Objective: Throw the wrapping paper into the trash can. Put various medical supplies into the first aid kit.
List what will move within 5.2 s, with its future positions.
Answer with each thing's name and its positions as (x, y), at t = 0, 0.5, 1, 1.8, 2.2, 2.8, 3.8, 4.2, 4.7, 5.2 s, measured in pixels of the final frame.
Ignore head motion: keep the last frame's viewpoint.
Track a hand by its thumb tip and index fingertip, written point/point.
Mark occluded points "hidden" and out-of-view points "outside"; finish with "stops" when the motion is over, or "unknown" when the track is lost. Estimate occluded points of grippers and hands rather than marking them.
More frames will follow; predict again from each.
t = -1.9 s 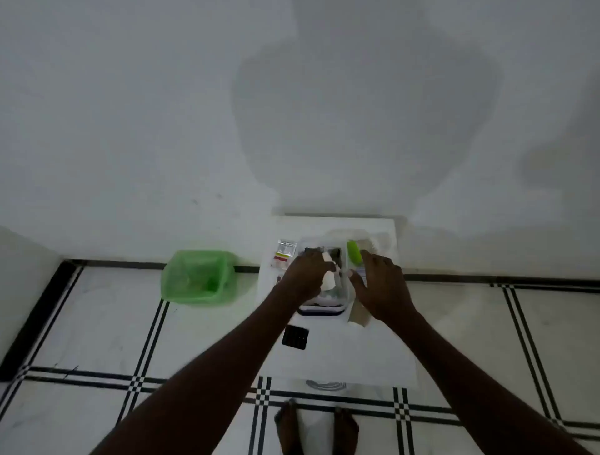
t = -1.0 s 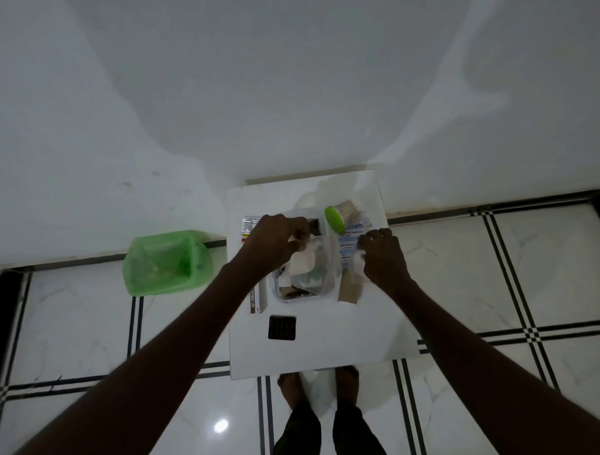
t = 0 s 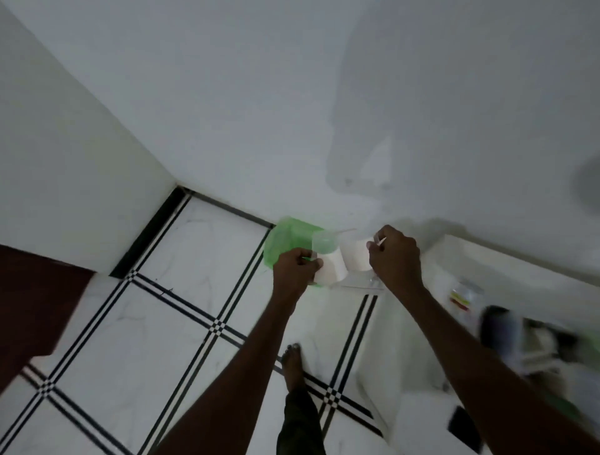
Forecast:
white wrapping paper: (332, 267) (296, 263) (305, 266) stops
clear plastic wrapper: (359, 258) (300, 251) (292, 244) hidden hidden hidden hidden hidden hidden hidden
beige bandage roll: hidden hidden hidden hidden outside outside (566, 391) (591, 401) outside outside
black pill blister pack: (465, 429) (465, 429) (465, 429) (465, 429) (465, 429) (475, 429) (551, 322) (547, 325) (543, 329) (537, 333)
long white and red ointment box: (500, 383) (500, 383) (500, 383) (500, 383) (500, 383) (500, 383) (500, 383) (500, 383) (500, 383) (478, 366)
left hand: (319, 265)/(314, 260) (281, 256)/(276, 257) (286, 253)/(288, 255) (500, 292)/(513, 297) (554, 396)/(566, 402) (467, 435)/(476, 419) (542, 311)/(546, 308) (518, 325)/(514, 331) (573, 364)/(567, 343) (516, 350)/(508, 324)
right hand: (370, 244)/(375, 246) (307, 252)/(310, 254) (303, 252)/(302, 252) (582, 304)/(558, 296) outside outside (518, 387)/(524, 366) (528, 399)/(537, 372) outside outside

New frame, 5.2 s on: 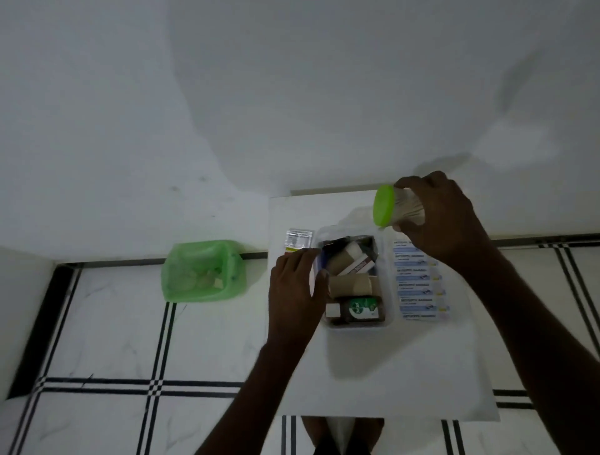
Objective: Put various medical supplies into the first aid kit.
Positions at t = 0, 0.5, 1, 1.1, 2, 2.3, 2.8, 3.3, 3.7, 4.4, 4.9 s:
cotton swab jar with green lid: (397, 206) (354, 254) stops
long white and red ointment box: (305, 301) (303, 295) (323, 264) (347, 265) (386, 258) (391, 259) stops
silver pill strip with red and yellow stripes: (298, 241) (298, 241) (298, 241) (298, 241) (298, 241) (298, 241) (310, 244) (304, 242) (312, 237) (357, 238) (371, 296)
blue and white adhesive bandage strip: (419, 281) (419, 281) (419, 281) (419, 281) (419, 281) (419, 281) (419, 281) (419, 281) (421, 262) (432, 278) (438, 254)
left hand: (318, 271)/(315, 251) (316, 307)/(300, 280) (338, 270)/(319, 245) (362, 269)/(343, 242) (332, 270)/(348, 244) (331, 274)/(348, 244) (306, 253)/(300, 238) (309, 260)/(287, 242) (316, 241)/(302, 224) (348, 234)/(347, 225) (358, 260)/(347, 243)
right hand: (396, 228)/(397, 188) (357, 272)/(354, 234) (370, 241)/(365, 230) (371, 239)/(371, 233) (383, 258)/(395, 236) (389, 288)/(399, 242) (376, 264)/(384, 236) (340, 268)/(349, 242) (418, 266)/(429, 244) (420, 287)/(465, 262) (453, 242)/(452, 232)

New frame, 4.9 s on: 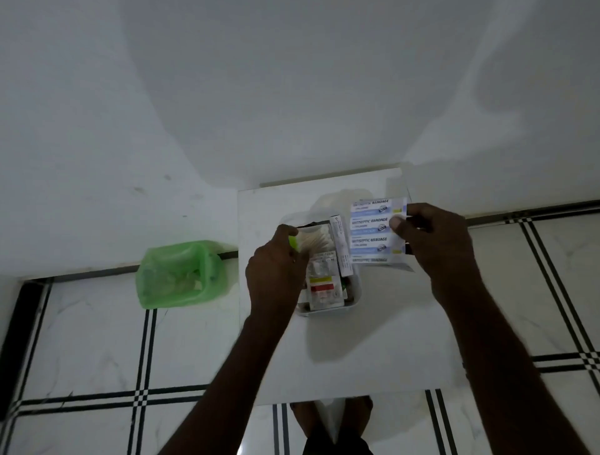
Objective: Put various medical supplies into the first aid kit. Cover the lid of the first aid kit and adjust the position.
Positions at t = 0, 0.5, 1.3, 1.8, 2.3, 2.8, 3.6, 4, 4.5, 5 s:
blue and white adhesive bandage strip: (377, 232) (295, 268) (273, 253) (278, 262) (266, 267) hidden hidden hidden hidden hidden
clear plastic first aid box: (323, 264) (323, 264) (301, 247) (303, 257) (297, 259) (319, 257) stops
black lid with first aid label: hidden hidden (353, 259) (340, 239) (332, 248) (320, 253) stops
left hand: (308, 247)/(297, 231) (284, 254)/(273, 234) (263, 247)/(268, 245) (281, 251)/(283, 248) (294, 242)/(289, 236) (290, 249)/(279, 242) (295, 280)/(287, 276) (285, 203)/(288, 219) (288, 206)/(286, 216) (282, 265)/(295, 257)
right hand: (393, 219)/(392, 210) (325, 253)/(336, 246) (366, 256)/(370, 257) (310, 260)/(315, 241) (345, 247)/(361, 232) (344, 248)/(354, 242) (343, 276)/(353, 282) (336, 193)/(340, 208) (337, 192)/(340, 212) (343, 260)/(338, 263)

